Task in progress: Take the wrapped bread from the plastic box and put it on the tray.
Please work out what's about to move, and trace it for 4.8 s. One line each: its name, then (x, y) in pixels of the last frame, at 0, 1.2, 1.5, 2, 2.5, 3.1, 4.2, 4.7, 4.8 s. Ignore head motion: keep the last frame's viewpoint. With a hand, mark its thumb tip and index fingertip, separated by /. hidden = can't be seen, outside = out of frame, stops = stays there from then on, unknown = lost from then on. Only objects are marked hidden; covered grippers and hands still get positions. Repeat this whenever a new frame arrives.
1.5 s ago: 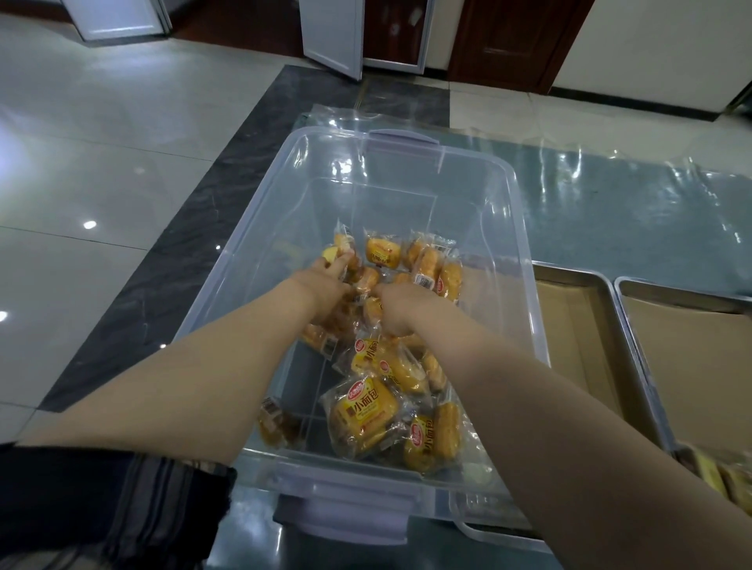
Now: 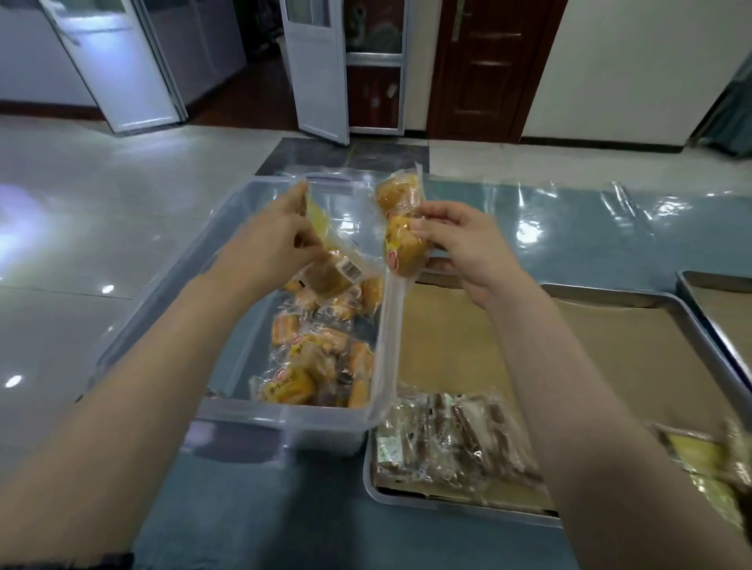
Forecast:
wrapped flat yellow cake slice: (315, 217) (606, 400) (690, 434) (685, 434) (667, 421) stops
wrapped bun with barcode: (333, 274) (654, 466) (738, 499) (731, 492) outside outside outside stops
bunch of wrapped golden buns: (402, 223) (714, 382) outside outside outside outside outside stops
left hand: (322, 253)/(318, 252) (642, 442)/(640, 447) (721, 466)/(721, 474) (740, 457)/(745, 460) outside outside outside (646, 376)/(634, 352) (634, 372)/(620, 346)
right hand: (411, 227)/(412, 214) (717, 385)/(711, 374) outside outside outside outside outside (671, 394)/(660, 366) (656, 389)/(644, 362)

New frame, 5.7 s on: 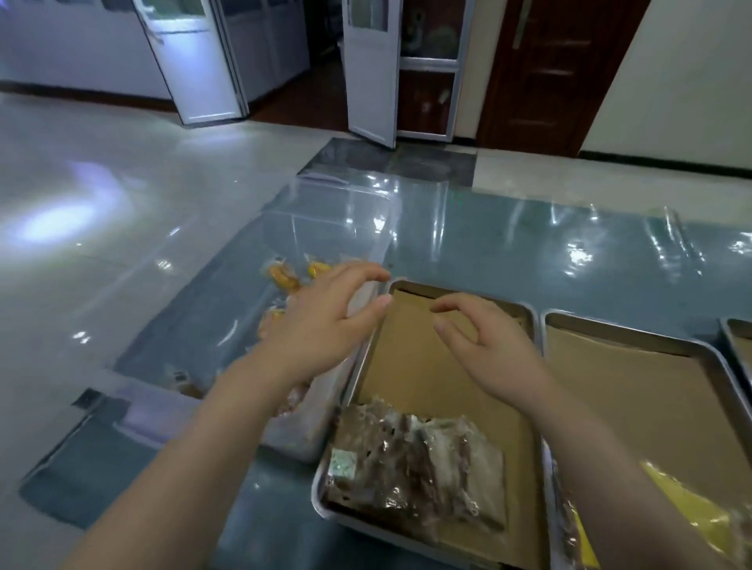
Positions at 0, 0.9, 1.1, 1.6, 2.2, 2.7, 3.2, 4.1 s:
wrapped buns with yellow label: hidden (248, 390) (248, 390) (250, 389) (238, 344) (302, 281) (503, 435) (727, 502)
bunch of yellow-label bun packets: hidden (276, 366) (281, 362) (283, 370) (283, 328) (368, 250) (623, 438) outside
left hand: (391, 295)/(395, 270) (249, 370)/(255, 357) (241, 376)/(244, 367) (240, 382)/(269, 348) (247, 338)/(254, 318) (299, 282)/(290, 244) (485, 435)/(490, 447) (722, 502)/(712, 510)
right hand: (435, 319)/(426, 306) (259, 353)/(292, 352) (286, 362)/(307, 354) (296, 376)/(307, 372) (308, 323)/(305, 309) (384, 278)/(388, 247) (599, 462)/(609, 444) outside

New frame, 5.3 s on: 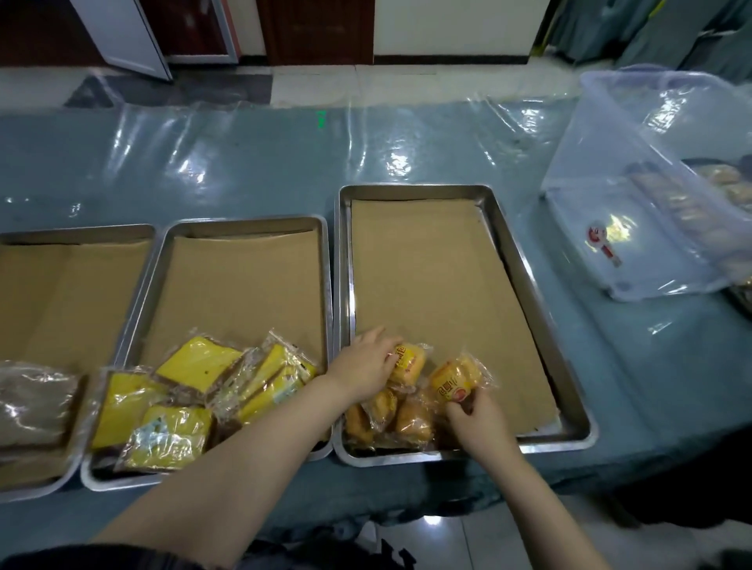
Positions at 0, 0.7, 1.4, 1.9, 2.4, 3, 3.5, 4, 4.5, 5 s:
bunch of yellow-label bun packets: (454, 383) (451, 393) (434, 399) (423, 403) stops
left hand: (397, 353)/(401, 335) (403, 366)/(401, 343) (372, 349)/(369, 318) (181, 349)/(205, 310) outside/(4, 283) outside outside outside outside outside
right hand: (449, 406)/(448, 400) (476, 379)/(496, 384) (418, 364)/(441, 348) (226, 341)/(260, 310) (31, 320)/(87, 276) outside outside outside outside outside

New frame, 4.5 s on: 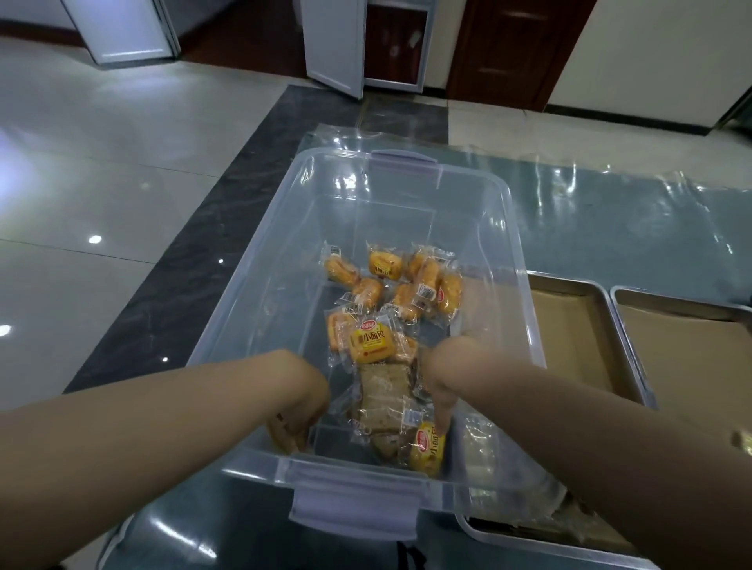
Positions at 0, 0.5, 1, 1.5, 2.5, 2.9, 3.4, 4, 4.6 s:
pair of yellow-label bun packets: (289, 433) (291, 437) (353, 348) (374, 339) (378, 293) (517, 228) (707, 409) outside outside
bunch of wrapped buns with barcode: (427, 445) (428, 446) (433, 437) (440, 425) (431, 347) (627, 320) outside outside outside
left hand: (284, 440)/(288, 423) (267, 437)/(273, 426) (355, 346)/(346, 343) (377, 330)/(359, 338) (385, 281)/(386, 274) (555, 227)/(566, 200) (751, 409)/outside outside outside
right hand: (440, 415)/(443, 380) (423, 436)/(437, 391) (426, 391)/(426, 390) (407, 384)/(407, 359) (455, 304)/(439, 297) (623, 296)/(629, 291) outside outside outside

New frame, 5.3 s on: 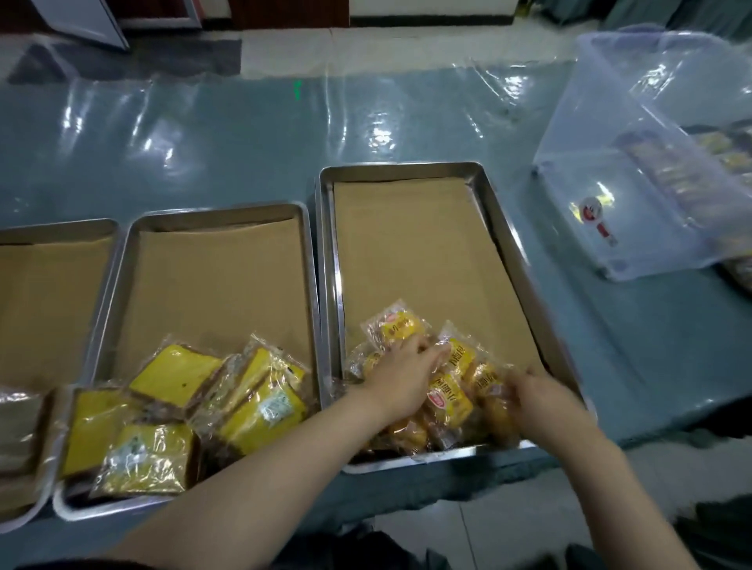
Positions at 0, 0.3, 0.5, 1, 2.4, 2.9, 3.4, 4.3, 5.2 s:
pair of yellow-label bun packets: (397, 328) (400, 312) stops
bunch of wrapped buns with barcode: (489, 397) (483, 394) (484, 392) (447, 381) stops
left hand: (425, 369)/(449, 339) (414, 378)/(461, 349) (419, 375)/(458, 349) (364, 342)/(372, 314) outside outside outside outside outside
right hand: (500, 392)/(504, 389) (499, 394)/(493, 378) (503, 393)/(491, 375) (424, 343)/(419, 316) outside outside outside outside outside

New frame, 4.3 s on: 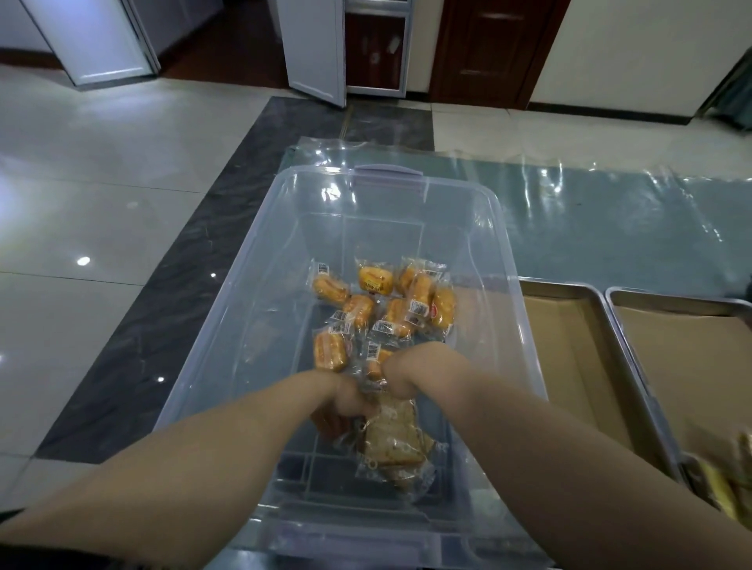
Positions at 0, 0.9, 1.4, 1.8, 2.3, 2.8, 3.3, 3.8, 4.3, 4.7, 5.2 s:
wrapped brown bread slices: (394, 435) (333, 418) (316, 417) (314, 414) (335, 406) (389, 363) outside outside (703, 500) (688, 497) (679, 498)
pair of clear-wrapped orange buns: (381, 362) (382, 369) (363, 371) (363, 370) (393, 356) (464, 308) (746, 393) outside outside outside outside
left hand: (379, 410)/(359, 420) (341, 398)/(331, 370) (317, 389)/(323, 357) (320, 387)/(327, 350) (339, 385)/(322, 371) (380, 344)/(364, 332) (664, 351)/(685, 336) outside (678, 461)/(649, 461) (667, 465)/(669, 418) (745, 443)/(723, 409)
right hand: (404, 381)/(403, 384) (386, 368)/(399, 371) (328, 344)/(358, 362) (332, 353)/(356, 358) (401, 340)/(397, 333) (476, 287)/(487, 308) (737, 340)/outside outside outside outside outside

